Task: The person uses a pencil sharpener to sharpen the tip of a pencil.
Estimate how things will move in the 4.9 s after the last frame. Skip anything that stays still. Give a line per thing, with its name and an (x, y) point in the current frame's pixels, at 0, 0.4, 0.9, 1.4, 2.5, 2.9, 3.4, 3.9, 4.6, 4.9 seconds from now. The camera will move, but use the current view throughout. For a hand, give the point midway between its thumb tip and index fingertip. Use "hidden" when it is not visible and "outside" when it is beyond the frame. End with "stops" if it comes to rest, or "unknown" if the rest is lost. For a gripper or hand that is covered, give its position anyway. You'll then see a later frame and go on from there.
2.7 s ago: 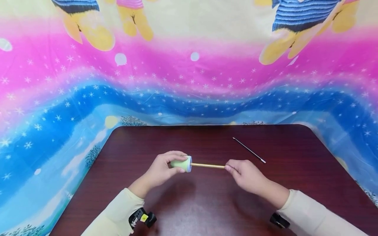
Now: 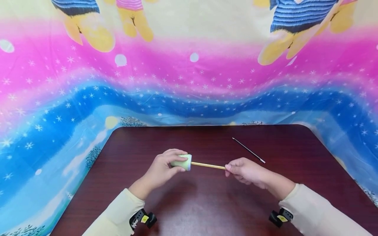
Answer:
yellow pencil: (210, 166) (209, 162) (209, 168) (207, 160) (208, 158) (209, 160) (209, 164) (207, 161) (209, 168) (208, 161)
right hand: (228, 172) (228, 162) (226, 174) (225, 159) (224, 159) (228, 157) (227, 172) (224, 160) (226, 174) (224, 160)

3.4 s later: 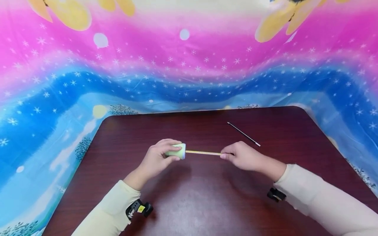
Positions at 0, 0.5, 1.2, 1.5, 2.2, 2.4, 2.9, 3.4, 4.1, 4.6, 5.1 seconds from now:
right hand: (223, 161) (220, 148) (222, 162) (220, 149) (222, 160) (221, 158) (222, 152) (222, 150) (225, 163) (227, 162) (228, 162)

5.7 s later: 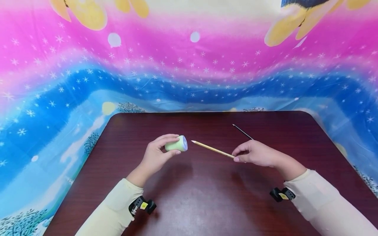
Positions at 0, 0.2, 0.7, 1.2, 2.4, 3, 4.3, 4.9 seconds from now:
yellow pencil: (214, 149) (214, 149) (213, 146) (214, 144) (218, 141) (217, 143) stops
left hand: (182, 146) (181, 147) (181, 148) (181, 149) (183, 150) (184, 151) (187, 152) (187, 153)
right hand: (235, 160) (235, 159) (232, 157) (232, 155) (231, 152) stops

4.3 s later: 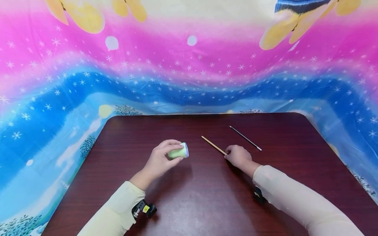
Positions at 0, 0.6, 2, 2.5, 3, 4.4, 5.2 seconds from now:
right hand: (228, 156) (226, 156) (229, 147) (240, 145) (248, 143) (257, 143) (257, 142)

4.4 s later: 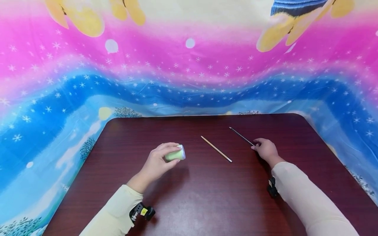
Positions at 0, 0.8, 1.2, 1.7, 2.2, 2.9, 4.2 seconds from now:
black and silver striped pencil: (245, 139) (246, 137) (246, 137) (242, 138) (235, 139) (226, 144) (209, 153)
right hand: (256, 144) (256, 143) (257, 142) (255, 142) (251, 143) (243, 147) (229, 153)

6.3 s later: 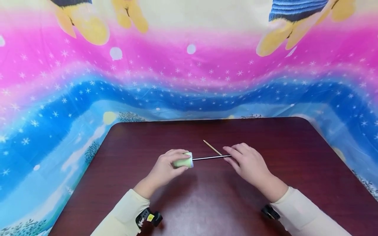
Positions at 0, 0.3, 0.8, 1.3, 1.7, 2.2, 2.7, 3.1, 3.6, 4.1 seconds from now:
black and silver striped pencil: (210, 157) (210, 161) (208, 167) (208, 162) (206, 166) (207, 165) (207, 165) (206, 165) (207, 160) (206, 161)
right hand: (225, 155) (229, 159) (226, 170) (224, 165) (226, 167) (225, 172) (227, 164) (224, 171) (222, 162) (224, 162)

